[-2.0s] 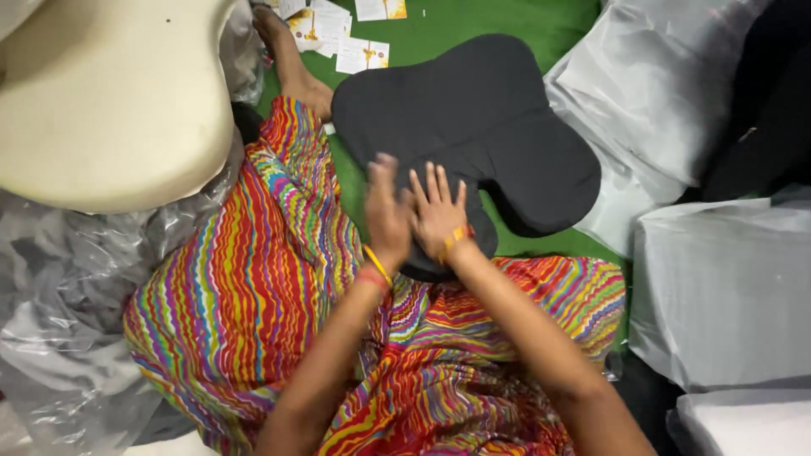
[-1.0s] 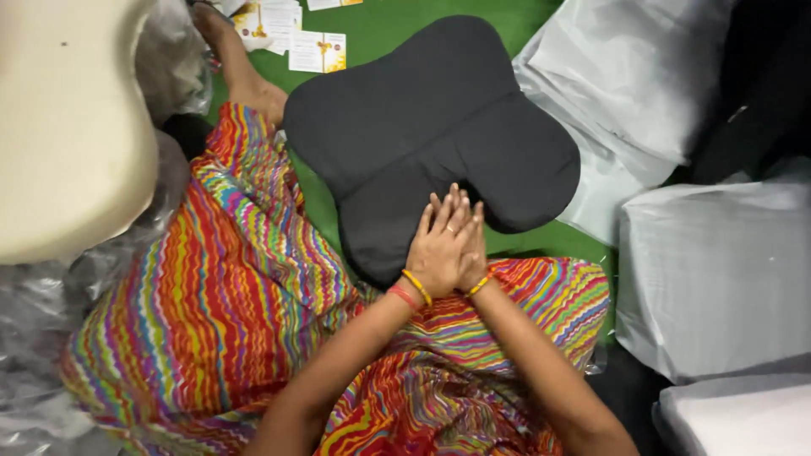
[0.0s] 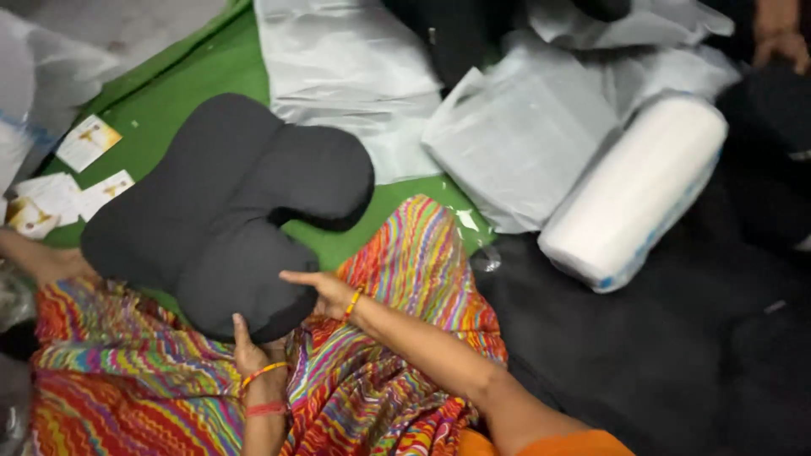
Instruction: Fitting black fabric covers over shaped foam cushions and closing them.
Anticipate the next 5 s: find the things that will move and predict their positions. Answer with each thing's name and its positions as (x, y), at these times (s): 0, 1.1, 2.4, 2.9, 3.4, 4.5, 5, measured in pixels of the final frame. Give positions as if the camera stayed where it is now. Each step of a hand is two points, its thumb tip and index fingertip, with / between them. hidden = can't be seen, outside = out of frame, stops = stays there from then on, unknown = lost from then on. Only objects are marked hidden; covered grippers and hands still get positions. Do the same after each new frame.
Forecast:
cushion in black cover: (228, 203) (686, 82) hidden hidden hidden hidden hidden
cream shaped foam cushion: hidden hidden hidden outside outside hidden (194, 357)
left hand: (234, 318)/(248, 304) (275, 360)/(277, 350) unknown
right hand: (288, 268)/(277, 272) (778, 132)/(737, 112) (273, 333)/(260, 291) (282, 326)/(268, 290) (286, 280)/(291, 274) (759, 304)/(786, 320) outside

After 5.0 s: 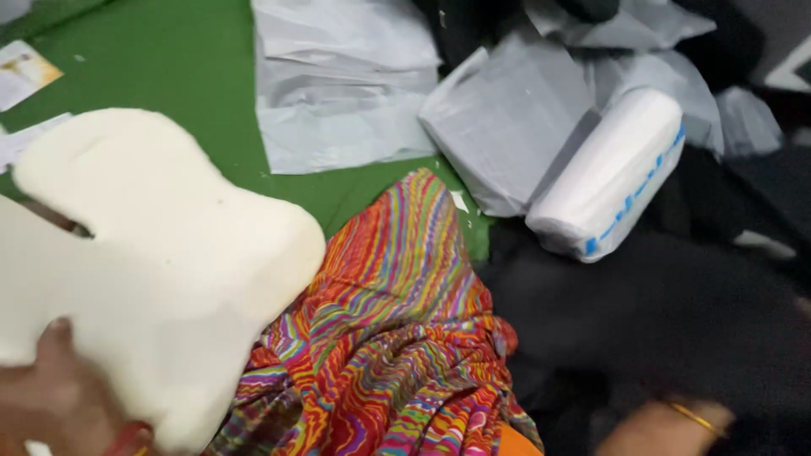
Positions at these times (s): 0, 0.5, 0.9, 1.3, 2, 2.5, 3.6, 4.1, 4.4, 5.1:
cream shaped foam cushion: (152, 260) (69, 315) (43, 389) stops
black fabric cushion cover: (659, 336) (439, 248) (243, 170) (246, 186) (236, 176) (217, 143) (289, 167) (327, 132) (318, 185) (280, 171)
left hand: (83, 303)/(23, 306) outside outside (249, 186)/(249, 170) (266, 173)/(262, 179) (143, 56)/(144, 68) (145, 101)/(75, 23) (324, 242)/(298, 198) (251, 207)/(236, 206) (197, 167)/(163, 162)

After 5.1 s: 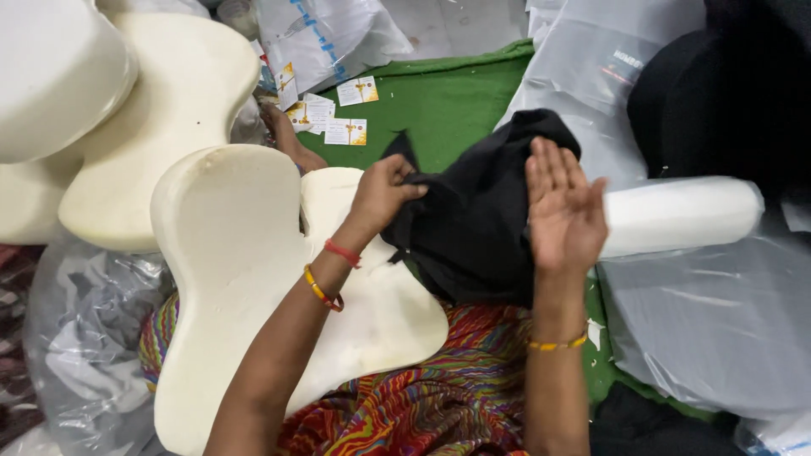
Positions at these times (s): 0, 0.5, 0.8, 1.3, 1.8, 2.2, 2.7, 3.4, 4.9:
black fabric cushion cover: (482, 215) (519, 163) (556, 186) (486, 239) (478, 235) (486, 242) (500, 252) (478, 188) (479, 252)
left hand: (426, 191)/(408, 180) (469, 225)/(467, 207) (516, 301)/(518, 273) (462, 199)/(459, 172) (447, 187)/(443, 162) (443, 245)/(456, 225) (457, 279)/(457, 256) (451, 228)/(422, 225) (465, 240)/(457, 202)
right hand: (609, 179)/(562, 156) (463, 205)/(468, 199) (476, 241)/(479, 236) (480, 273)/(481, 265) (490, 291)/(489, 282) (494, 279)/(491, 270) (514, 252)/(509, 245) (588, 195)/(562, 154) (440, 235)/(438, 211)

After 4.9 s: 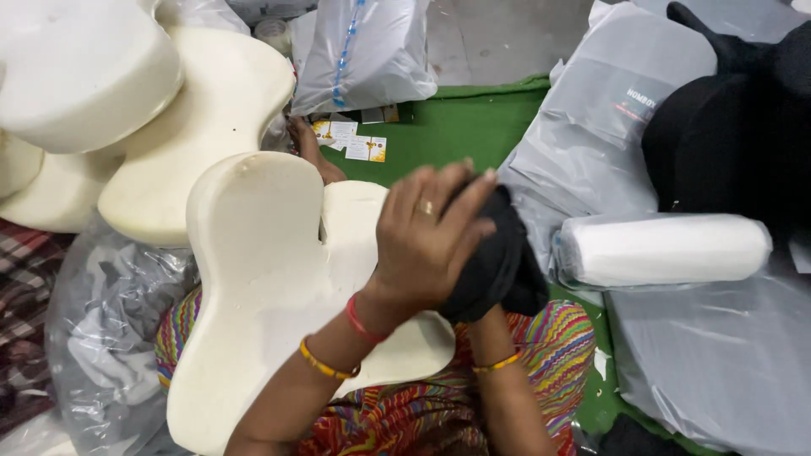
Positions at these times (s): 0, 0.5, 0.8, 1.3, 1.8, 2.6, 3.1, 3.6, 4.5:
black fabric cushion cover: (494, 253) (535, 250) (529, 256) (504, 228) (455, 193) (526, 243) (478, 233) (479, 220) (499, 248)
left hand: (487, 230)/(483, 192) (472, 319)/(484, 285) (434, 264)/(433, 259) (450, 228)/(428, 197) (519, 234)/(517, 231) (479, 297)/(486, 262) (456, 158)/(427, 167) (443, 188)/(435, 185) (431, 220)/(426, 199)
right hand: (454, 239)/(453, 217) (459, 253)/(455, 238) (467, 264)/(463, 252) (601, 192)/(605, 179) (487, 232)/(485, 238) (487, 244)/(502, 226) (460, 257)/(468, 283) (482, 230)/(512, 212) (567, 244)/(553, 231)

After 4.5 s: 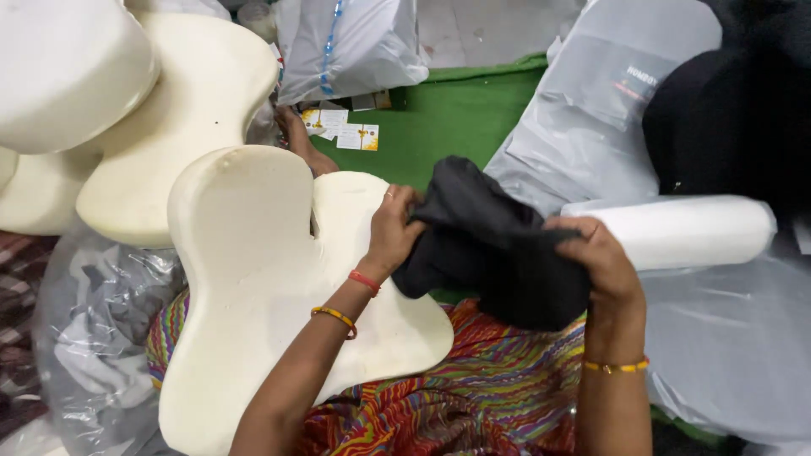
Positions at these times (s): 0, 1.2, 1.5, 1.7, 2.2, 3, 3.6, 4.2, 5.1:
black fabric cushion cover: (494, 251) (459, 188) (490, 98) (438, 192) (423, 213) (459, 223) (463, 220) (450, 227) (447, 236)
left hand: (424, 222)/(417, 201) (372, 161)/(376, 153) unknown
right hand: (564, 246)/(549, 232) (566, 216)/(554, 209) (619, 153)/(600, 134) (542, 269)/(527, 246) (455, 224)/(450, 218) (425, 216)/(436, 210) (411, 210)/(410, 197) (412, 232)/(402, 232) (417, 249)/(404, 251)

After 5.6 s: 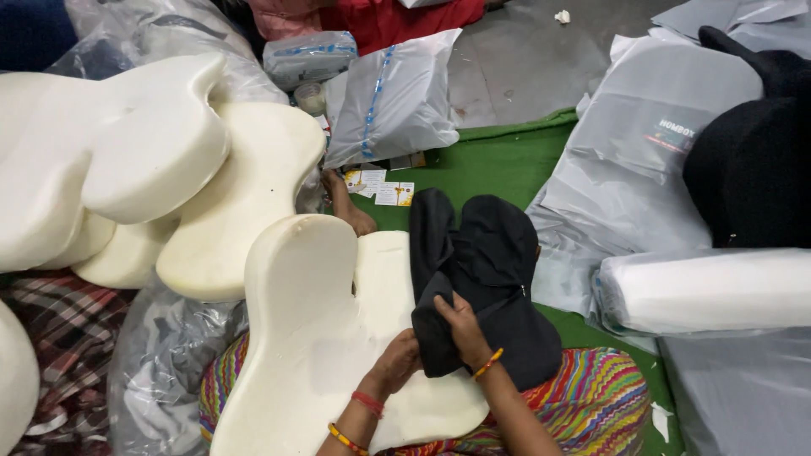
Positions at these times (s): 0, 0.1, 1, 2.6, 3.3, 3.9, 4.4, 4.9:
cream shaped foam cushion: (340, 345) (340, 345) (340, 345) (340, 345) (339, 318) (155, 261) (396, 280) hidden
black fabric cushion cover: (479, 289) (477, 287) (446, 294) (488, 143) (414, 238) stops
left hand: (429, 344)/(441, 338) (432, 341)/(442, 337) (369, 317)/(350, 310) unknown
right hand: (436, 298)/(428, 299) (428, 298)/(424, 300) (491, 407)/(506, 342) (670, 176)/(673, 154) (505, 332)/(519, 293) (488, 316)/(509, 282) (606, 207)/(599, 186) unknown

